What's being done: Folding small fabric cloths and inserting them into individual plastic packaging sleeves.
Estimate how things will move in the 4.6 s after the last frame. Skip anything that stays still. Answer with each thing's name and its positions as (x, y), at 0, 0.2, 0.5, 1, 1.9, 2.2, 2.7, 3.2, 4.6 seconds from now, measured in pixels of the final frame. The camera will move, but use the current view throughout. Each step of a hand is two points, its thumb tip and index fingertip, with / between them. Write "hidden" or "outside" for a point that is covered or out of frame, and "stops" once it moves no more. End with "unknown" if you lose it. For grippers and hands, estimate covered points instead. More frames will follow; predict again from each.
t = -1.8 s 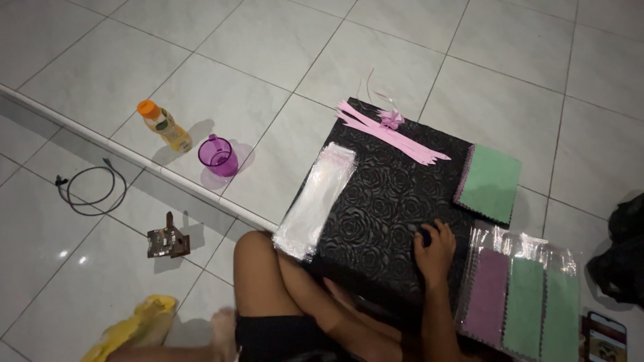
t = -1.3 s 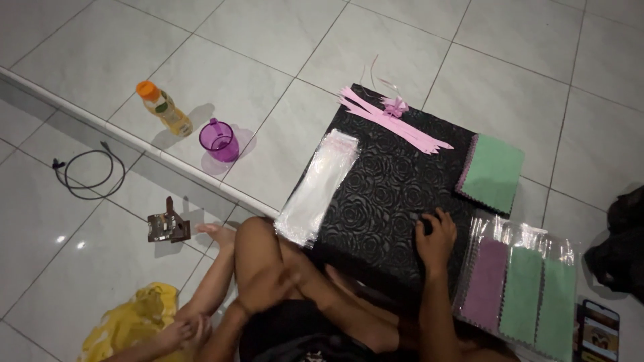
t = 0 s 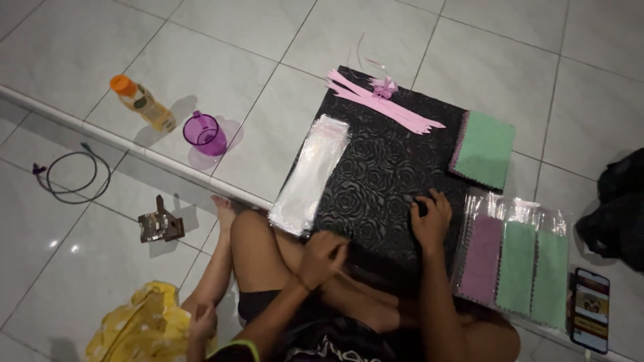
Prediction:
left hand: (345, 245)/(348, 242) (377, 226)/(376, 207) (379, 218)/(373, 199) (373, 212)/(370, 204) (371, 211)/(369, 205) (371, 210)/(367, 204) (372, 209)/(367, 203) (371, 207)/(368, 203) (174, 213)/(136, 206)
right hand: (414, 204)/(418, 199) (415, 204)/(419, 200) (416, 205)/(420, 199) (426, 184)/(454, 166) (427, 184)/(459, 171) (427, 183)/(453, 166) (428, 180)/(453, 162) (428, 178)/(457, 163) (435, 177)/(458, 163)

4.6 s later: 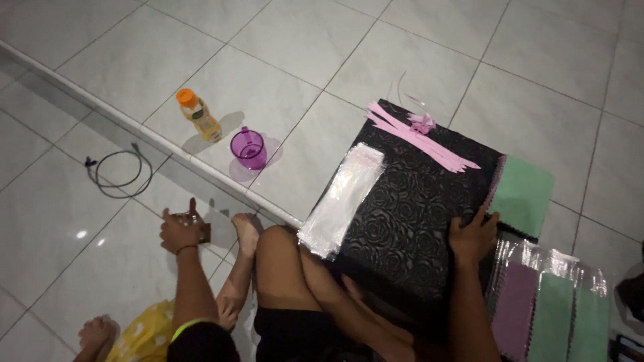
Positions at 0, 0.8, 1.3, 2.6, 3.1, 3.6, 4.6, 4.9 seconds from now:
brown torn snack wrapper: (193, 225) (261, 99) (272, 110) (265, 114) stops
green cloth with zigzag edges: (521, 195) (521, 195) (521, 195) (521, 195) (521, 195) (521, 196) (426, 236) (425, 236)
left hand: (200, 220)/(167, 208) (269, 105)/(247, 65) (278, 111)/(260, 83) (408, 256)/(407, 248) (400, 249)/(394, 234) (394, 240)/(390, 228) (385, 239)/(391, 219) (384, 239)/(392, 230)
right hand: (460, 216)/(485, 205) (462, 220)/(486, 209) (461, 220)/(485, 210) (458, 223)/(489, 213) (455, 222)/(489, 212) (506, 207)/(543, 198) (445, 255)/(456, 242) (419, 262)/(438, 250)

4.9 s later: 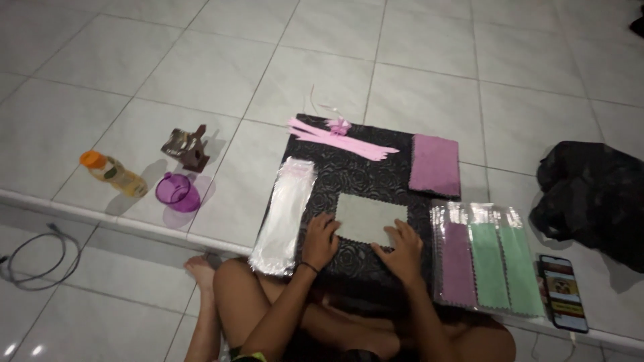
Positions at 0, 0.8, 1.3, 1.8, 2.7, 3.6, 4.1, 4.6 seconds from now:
right hand: (371, 244)/(384, 228) (390, 243)/(389, 226) (394, 238)/(398, 225) (392, 239)/(395, 235) (387, 239)/(392, 225) (335, 240)/(343, 224) (374, 232)/(385, 218) (377, 235)/(387, 219)

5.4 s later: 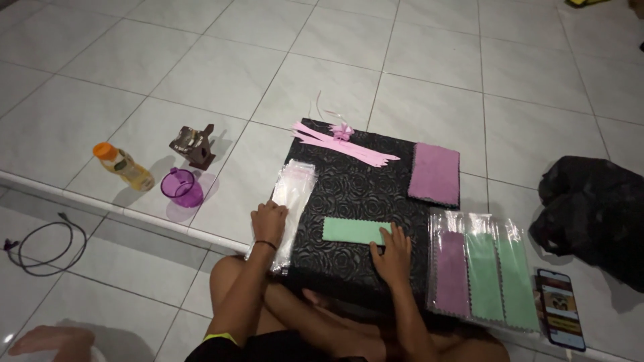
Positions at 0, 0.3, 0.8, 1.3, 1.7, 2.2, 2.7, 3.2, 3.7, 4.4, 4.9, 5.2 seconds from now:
single clear plastic sleeve: hidden hidden (308, 215) (338, 260) (345, 262) (355, 263) (347, 261) (346, 265) (349, 272) (362, 269) (362, 276) (366, 270)
left hand: (288, 209)/(286, 213) (287, 210)/(287, 211) (304, 226)/(308, 223) (328, 266)/(335, 257) (331, 259)/(326, 245) (362, 292)/(356, 259) (330, 269)/(334, 253) (332, 273)/(340, 259) (336, 271)/(342, 266) (344, 278)/(346, 275) stops
right hand: (372, 241)/(381, 228) (372, 241)/(380, 229) (370, 243)/(378, 230) (363, 249)/(360, 239) (370, 256)/(360, 257) (362, 266)/(359, 266) (358, 276)/(361, 260) (358, 271)/(358, 257) (360, 274)/(360, 259) (376, 277)/(377, 259) (380, 276)/(376, 271) (383, 274)/(380, 269)

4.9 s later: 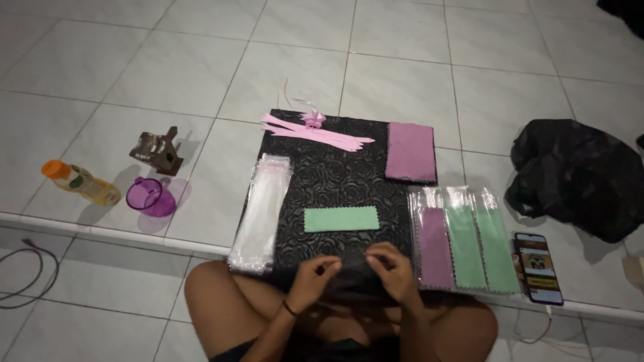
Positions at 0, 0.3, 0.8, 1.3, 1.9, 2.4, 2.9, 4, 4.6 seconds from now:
single clear plastic sleeve: (353, 263) (356, 256) (363, 265) (363, 270) (366, 277) (375, 273) (388, 263) (380, 266) (360, 271)
left hand: (338, 267)/(341, 262) (338, 266)/(340, 263) (342, 271)/(344, 265) (347, 280)/(350, 277) (349, 290)/(350, 276) (336, 285)/(337, 275) (298, 247)/(279, 223) (275, 237)/(268, 219) (326, 252)/(309, 222)
right hand: (370, 261)/(366, 257) (373, 258)/(370, 254) (384, 264)/(381, 257) (380, 268)/(379, 261) (380, 271)/(379, 270) (415, 260)/(413, 259) (427, 263)/(426, 261) (418, 265)/(415, 258) (392, 272)/(391, 270)

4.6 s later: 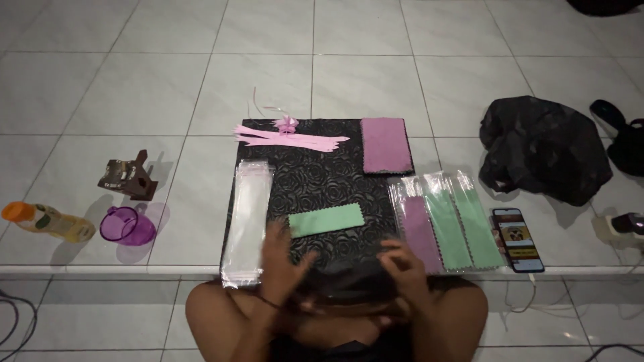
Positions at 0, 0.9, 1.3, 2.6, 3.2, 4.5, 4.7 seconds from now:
green cloth with zigzag edges: (326, 219) (326, 219) (327, 221) (354, 240) (360, 240) stops
single clear plastic sleeve: (352, 266) (325, 264) (278, 270) (283, 250) (301, 242) (331, 236) (337, 237)
left hand: (316, 253)/(295, 226) (328, 274)/(311, 250) (286, 284)/(264, 263) (269, 268)/(272, 233) (290, 253)/(299, 224) (321, 251)/(322, 225) (331, 243)/(329, 226)
right hand: (383, 263)/(382, 261) (370, 249)/(363, 236) (323, 226)/(323, 204) (327, 247)/(327, 234) (337, 242)/(335, 229) (350, 231)/(352, 229) (351, 228)/(353, 226)

